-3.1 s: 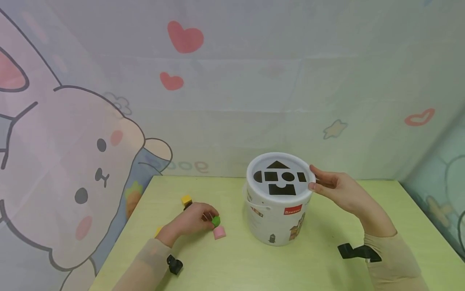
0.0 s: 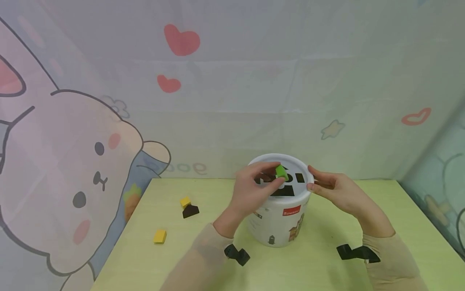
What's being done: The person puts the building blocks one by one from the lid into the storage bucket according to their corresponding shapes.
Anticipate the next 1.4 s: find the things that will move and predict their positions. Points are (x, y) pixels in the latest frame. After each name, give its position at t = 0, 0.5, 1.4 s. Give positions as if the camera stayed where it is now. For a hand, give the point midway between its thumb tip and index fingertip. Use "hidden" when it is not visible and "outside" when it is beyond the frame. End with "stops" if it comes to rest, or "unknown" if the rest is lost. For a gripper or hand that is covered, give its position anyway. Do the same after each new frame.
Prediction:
green block: (281, 173) (290, 170) (298, 171)
left hand: (278, 172) (286, 169) (292, 171)

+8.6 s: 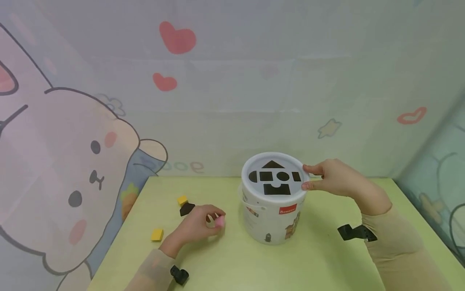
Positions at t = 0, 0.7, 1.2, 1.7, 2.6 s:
pink half-round block: (220, 221) (225, 198) (235, 181) (246, 175) (248, 172)
left hand: (222, 216) (227, 195) (238, 180) (246, 174) (248, 170)

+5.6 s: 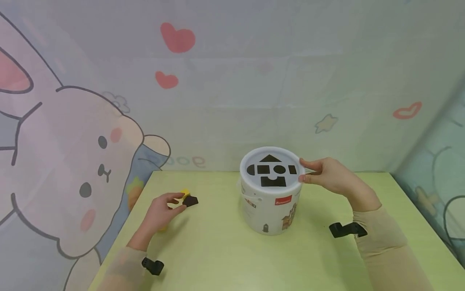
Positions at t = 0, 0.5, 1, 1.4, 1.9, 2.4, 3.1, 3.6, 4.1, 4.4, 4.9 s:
dark brown triangular block: (190, 201) (190, 201) (190, 201) (190, 201) (191, 201) (190, 203) (205, 178) (231, 160) (266, 153) (272, 153) (272, 157)
left hand: (186, 196) (183, 199) (186, 202) (187, 201) (188, 200) (188, 201) (202, 178) (225, 162) (258, 155) (264, 155) (266, 157)

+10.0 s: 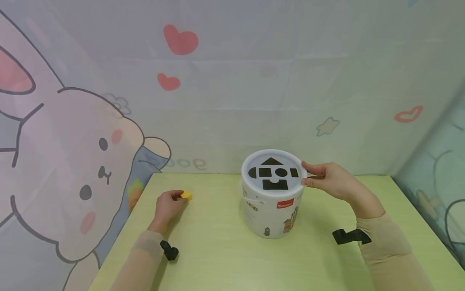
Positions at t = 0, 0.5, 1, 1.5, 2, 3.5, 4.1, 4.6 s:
yellow cube block: (186, 196) (186, 196) (188, 196) (199, 186) (212, 177) (251, 164) (259, 167) (263, 168)
left hand: (187, 192) (186, 193) (188, 192) (198, 182) (211, 174) (247, 163) (256, 166) (259, 165)

